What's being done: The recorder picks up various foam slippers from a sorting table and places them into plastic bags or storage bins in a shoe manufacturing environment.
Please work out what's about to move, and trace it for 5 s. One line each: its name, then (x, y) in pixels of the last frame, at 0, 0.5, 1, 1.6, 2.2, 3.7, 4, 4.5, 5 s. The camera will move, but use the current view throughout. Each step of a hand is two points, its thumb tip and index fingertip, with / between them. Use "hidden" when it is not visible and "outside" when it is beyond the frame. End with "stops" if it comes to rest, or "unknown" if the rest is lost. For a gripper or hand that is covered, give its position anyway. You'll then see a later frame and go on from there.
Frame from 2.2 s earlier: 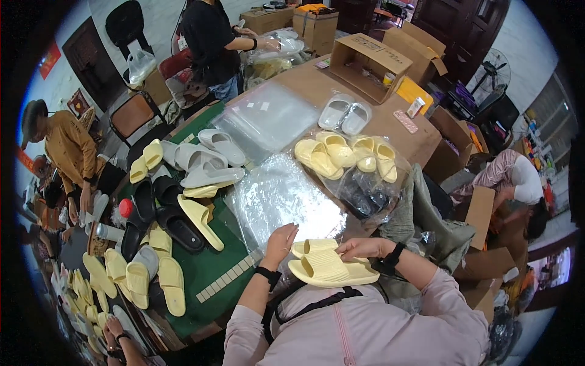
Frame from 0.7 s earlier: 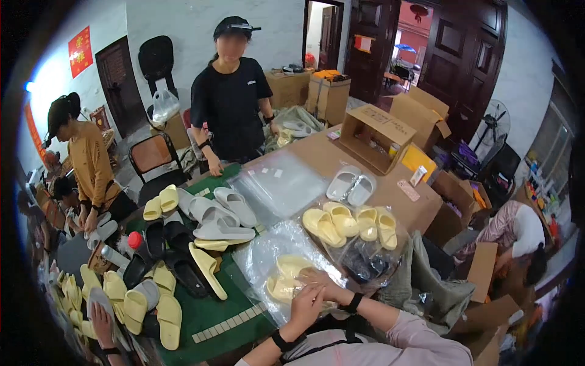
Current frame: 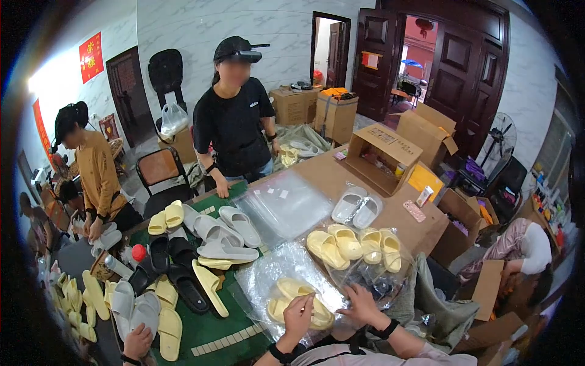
pair of yellow foam slippers: (298, 304) (307, 297) (305, 292) (335, 190) (379, 224) stops
clear plastic bag: (290, 290) (295, 285) (305, 284) (346, 197) (374, 230) stops
single yellow foam slipper: (210, 287) (210, 287) (210, 287) (210, 287) (210, 287) (248, 278) (256, 264) (268, 275) (268, 275)
single yellow foam slipper: (219, 263) (219, 263) (219, 263) (219, 263) (219, 263) (236, 232) (303, 264) (312, 265) (312, 265)
large green woven sack: (435, 309) (435, 309) (435, 309) (435, 309) (435, 309) (435, 309) (435, 309) (435, 309) (423, 316)
left hand: (311, 300)/(313, 294) (301, 300)/(304, 294) (260, 310)/(265, 302) (301, 329)/(297, 318) (301, 329)/(297, 317) (238, 307)/(237, 295) (253, 293)/(248, 288) (350, 334)/(351, 315) (368, 341)/(369, 339)
right hand: (340, 308)/(346, 287) (343, 300)/(341, 300) (325, 276)/(320, 282) (371, 209)/(365, 204) (339, 267)/(344, 260) (298, 336)/(299, 333) (304, 339)/(303, 334) (391, 335)/(410, 324) (389, 358)/(392, 354)

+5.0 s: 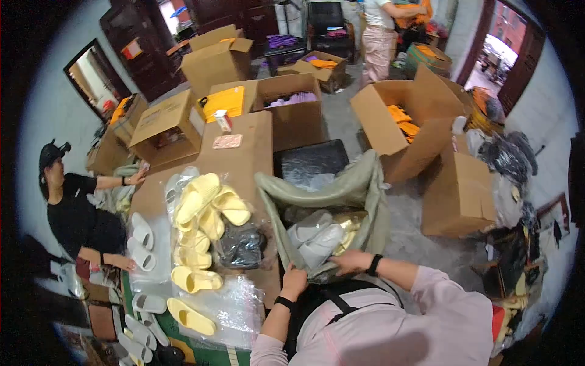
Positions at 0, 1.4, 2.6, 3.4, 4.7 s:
pair of yellow foam slippers: (196, 199) (255, 152) (342, 229) (345, 222) (345, 222)
clear plastic bag: (200, 204) (270, 151) (340, 230) (342, 221) (342, 221)
bagged pair of yellow slippers: (223, 212) (264, 215) (362, 232) hidden hidden
bagged black slippers: (242, 246) (242, 246) (242, 246) (242, 246) (217, 213)
large green woven sack: (323, 220) (315, 240) (325, 212) (311, 210) (326, 213)
left hand: (304, 279)/(304, 276) (312, 276)/(321, 269) (314, 279)/(320, 274) (306, 277)/(306, 276) (304, 278)/(307, 277)
right hand: (339, 275)/(339, 266) (313, 166)/(313, 164) (347, 260)/(345, 258) (203, 224)/(202, 223) (245, 198)/(244, 200)

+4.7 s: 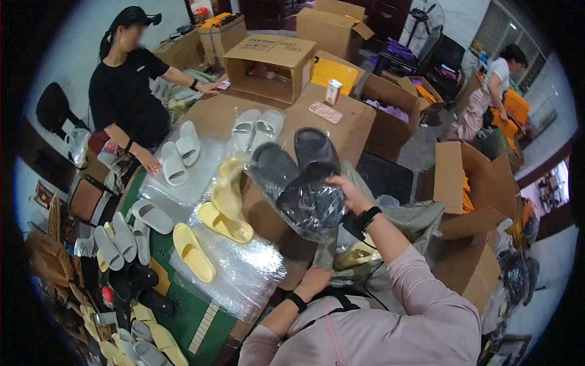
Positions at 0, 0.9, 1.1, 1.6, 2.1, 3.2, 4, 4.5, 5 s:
bagged black slippers: (300, 181) (378, 247) (350, 251) (336, 261) (342, 254) (341, 254) (327, 252) (331, 251) (347, 256)
large green woven sack: (384, 233) (371, 235) (370, 234) (375, 232) (375, 230) (377, 230) (375, 227) (377, 231) (380, 225)
left hand: (328, 277)/(329, 277) (332, 281)/(338, 280) (331, 281)/(337, 280) (334, 284)/(336, 282) (328, 276)/(334, 274) (329, 282)/(334, 278) (338, 277)/(342, 272) (331, 282)/(337, 276) (296, 293)/(300, 286)
right hand: (329, 180)/(325, 180) (393, 246)/(390, 233) (355, 238)/(355, 227) (334, 245)/(331, 231) (348, 263)/(347, 243) (352, 259)/(353, 257) (342, 259)/(343, 258) (347, 262)/(349, 262) (359, 267)/(364, 269)

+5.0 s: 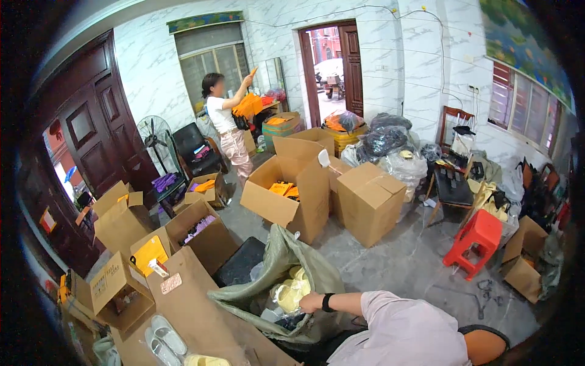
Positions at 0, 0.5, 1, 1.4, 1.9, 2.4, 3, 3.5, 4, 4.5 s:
bagged pair of yellow slippers: outside outside outside outside outside outside outside outside (174, 357) (179, 361)
left hand: outside/(302, 363) outside outside (267, 363)/(260, 360) (261, 346)/(257, 342) outside outside outside outside outside
right hand: (302, 312)/(308, 308) (287, 319)/(290, 315) (283, 325)/(290, 319) (284, 328)/(289, 322) (288, 160)/(310, 149) (229, 331)/(228, 333) outside/(228, 353) (188, 361)/(188, 361) (185, 352)/(189, 345) (189, 352)/(188, 350)

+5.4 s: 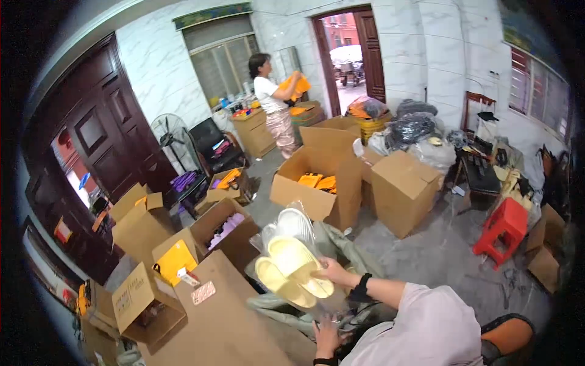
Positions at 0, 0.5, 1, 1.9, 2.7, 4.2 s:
bagged pair of yellow slippers: (293, 272) (326, 313) (318, 321) (323, 321) (323, 319) (331, 340)
bagged pair of light grey slippers: (289, 229) (301, 292) (292, 299) (294, 299) stops
large green woven sack: (324, 288) (325, 287) (323, 284) (322, 284) (323, 281) (322, 359)
left hand: (350, 333)/(337, 316) (332, 340)/(332, 338) (331, 339)/(331, 339) (333, 344)/(330, 343) (335, 333)/(333, 332) outside
right hand: (311, 271)/(307, 264) (338, 303)/(330, 298) (328, 309)/(324, 302) (330, 303)/(328, 297) (312, 338)/(305, 327) unknown

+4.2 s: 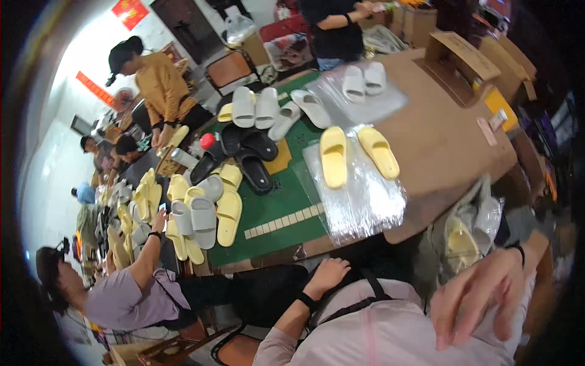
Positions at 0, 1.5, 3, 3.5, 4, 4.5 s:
left hand: (347, 269)/(345, 266) (364, 248)/(360, 246) (361, 244)/(358, 244) (343, 234)/(341, 234) (364, 329)/(327, 335) (387, 303)/(405, 328)
right hand: (495, 332)/(449, 340) (566, 187)/(568, 219) unknown

